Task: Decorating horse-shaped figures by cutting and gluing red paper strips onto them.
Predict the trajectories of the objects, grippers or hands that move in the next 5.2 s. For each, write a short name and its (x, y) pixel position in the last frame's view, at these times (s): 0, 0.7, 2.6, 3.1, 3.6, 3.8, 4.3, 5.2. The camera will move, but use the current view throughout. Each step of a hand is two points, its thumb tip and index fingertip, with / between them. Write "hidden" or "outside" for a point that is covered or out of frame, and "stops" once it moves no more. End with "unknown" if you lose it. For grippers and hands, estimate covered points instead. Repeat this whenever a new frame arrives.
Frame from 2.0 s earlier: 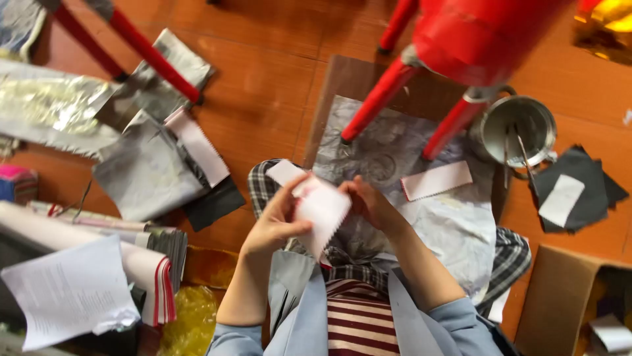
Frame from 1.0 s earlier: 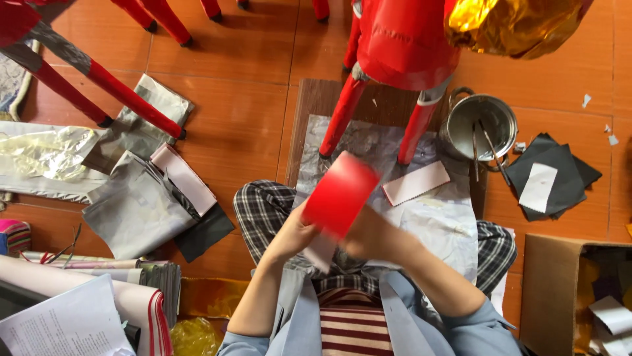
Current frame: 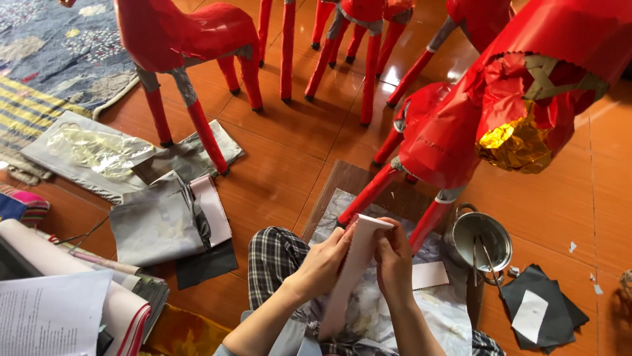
stack of red paper strips with white backs: (354, 267) (349, 231) hidden (420, 252) (410, 256) (416, 263) (393, 262) (361, 242)
black pinking scissors: hidden hidden outside (471, 335) (446, 322) (448, 319) (415, 299) (355, 311)
left hand: (348, 259)/(356, 221) (343, 237)/(362, 218) unknown
right hand: (379, 231)/(376, 224) (355, 242)/(368, 217) outside outside/(454, 315) outside/(426, 308) outside/(422, 311) (410, 325)/(405, 292) (350, 319)/(347, 291)

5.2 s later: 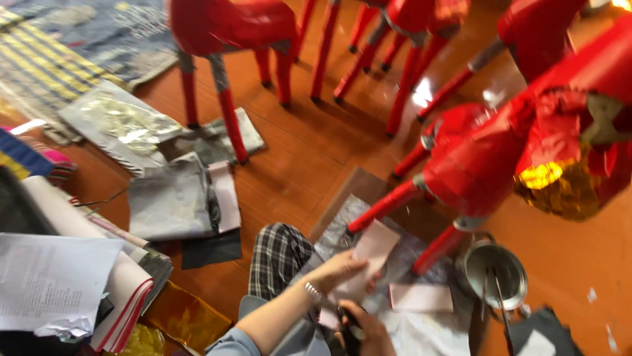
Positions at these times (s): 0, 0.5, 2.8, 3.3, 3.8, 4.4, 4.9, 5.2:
stack of red paper strips with white backs: (365, 259) (370, 263) hidden hidden (385, 271) (384, 262) stops
black pinking scissors: (348, 328) (410, 316) hidden hidden hidden hidden hidden hidden
thin glue brush: (486, 295) (486, 295) (486, 295) (490, 288) (481, 297) (447, 300) (389, 256) (383, 242)
left hand: (366, 263)/(376, 267) (365, 263)/(375, 242) unknown
right hand: (342, 335)/(342, 306) (412, 355)/(393, 306) (483, 293)/(481, 274) (477, 299)/(483, 305) (476, 309)/(479, 309) (453, 299)/(442, 291) (402, 283)/(400, 274) (390, 274)/(389, 256)

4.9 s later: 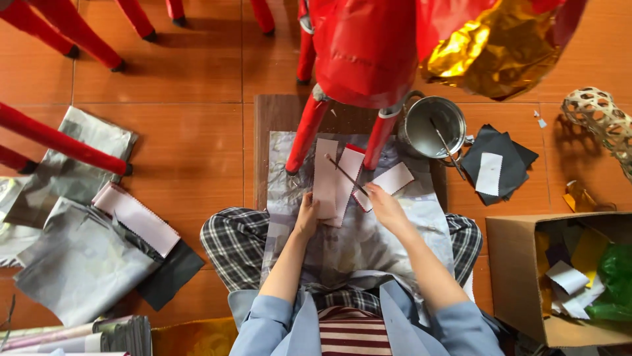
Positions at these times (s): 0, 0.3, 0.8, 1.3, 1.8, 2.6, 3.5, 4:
thin glue brush: (348, 175) (334, 165) (345, 232) (354, 238) (329, 163) (351, 173) hidden hidden
red paper strip with white back: (325, 178) (324, 183) (326, 178) (324, 179) (326, 183) (327, 183) (355, 174) (393, 197)
left hand: (318, 198)/(317, 192) (330, 218)/(322, 207) (320, 198)/(321, 195) (318, 198)/(319, 195) (320, 200)/(324, 196) (321, 199)/(324, 196) (333, 175)/(340, 169) (351, 183)/(353, 169)
right hand: (371, 195)/(365, 186) (357, 192)/(348, 176) (368, 258)/(359, 245) (374, 266)/(364, 250) (345, 187)/(337, 176) (365, 198)/(359, 182) (436, 166)/(429, 152) (456, 206)/(452, 204)

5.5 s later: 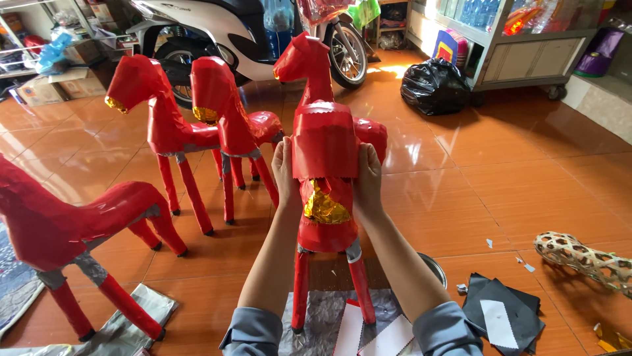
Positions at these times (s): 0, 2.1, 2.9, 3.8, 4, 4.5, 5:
thin glue brush: hidden (424, 299) (420, 304) (416, 325) (406, 341) (337, 321) outside
red paper strip with white back: hidden hidden (343, 331) (331, 340) stops
left hand: (286, 139)/(297, 151) outside outside outside outside outside outside
right hand: (363, 147)/(357, 160) outside (425, 322)/(428, 309) (417, 320)/(405, 315) (410, 338)/(396, 338) (353, 340)/(345, 328) outside

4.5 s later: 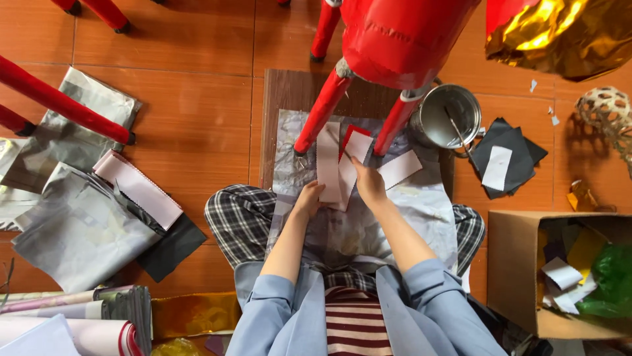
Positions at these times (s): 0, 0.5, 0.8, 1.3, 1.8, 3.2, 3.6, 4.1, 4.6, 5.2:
thin glue brush: (344, 150) (345, 216) (361, 201) (330, 142) (344, 144) hidden (449, 134) stops
red paper strip with white back: (328, 162) (327, 159) (326, 158) (326, 162) (327, 162) (384, 128) outside outside outside outside
left hand: (327, 183)/(326, 180) (319, 182)/(320, 179) (319, 181)/(322, 177) (321, 181)/(321, 176) (321, 180)/(320, 178) (332, 136)/(346, 85) outside outside outside outside
right hand: (359, 171)/(351, 159) (364, 233)/(356, 227) (380, 226)/(371, 212) (346, 167)/(339, 154) (357, 171)/(350, 157) (534, 166)/(524, 160) outside outside outside outside

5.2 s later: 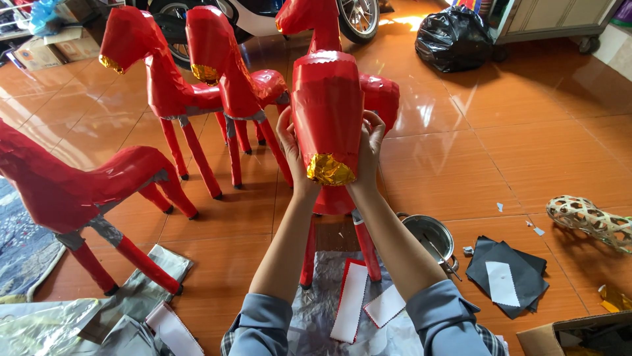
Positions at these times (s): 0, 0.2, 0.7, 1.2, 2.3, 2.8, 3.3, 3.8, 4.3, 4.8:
thin glue brush: (413, 250) (413, 250) (413, 250) (413, 250) (413, 250) (425, 243) (405, 265) (412, 276) (340, 280) (348, 334)
red paper strip with white back: (329, 133) (328, 134) (330, 134) (332, 131) hidden (358, 157) (358, 157) hidden hidden hidden
red paper strip with white back: hidden hidden hidden hidden hidden (356, 301) (342, 297) (340, 296) (342, 301) (339, 291)
left hand: (299, 126)/(294, 106) (300, 128)/(290, 105) (297, 136)/(286, 112) (289, 140)/(296, 122) (342, 310)/(331, 309) (343, 326)/(339, 319) (337, 311)/(335, 313) (337, 316)/(339, 313) (342, 323)/(342, 318) (333, 318)/(334, 324)
right hand: (358, 123)/(362, 115) (354, 129)/(363, 113) (344, 136)/(371, 108) (379, 145)/(373, 117) (409, 270)/(406, 266) (423, 262)/(427, 257) (407, 288)/(403, 285) (420, 297)/(407, 296) (361, 297)/(354, 291) outside/(368, 351)

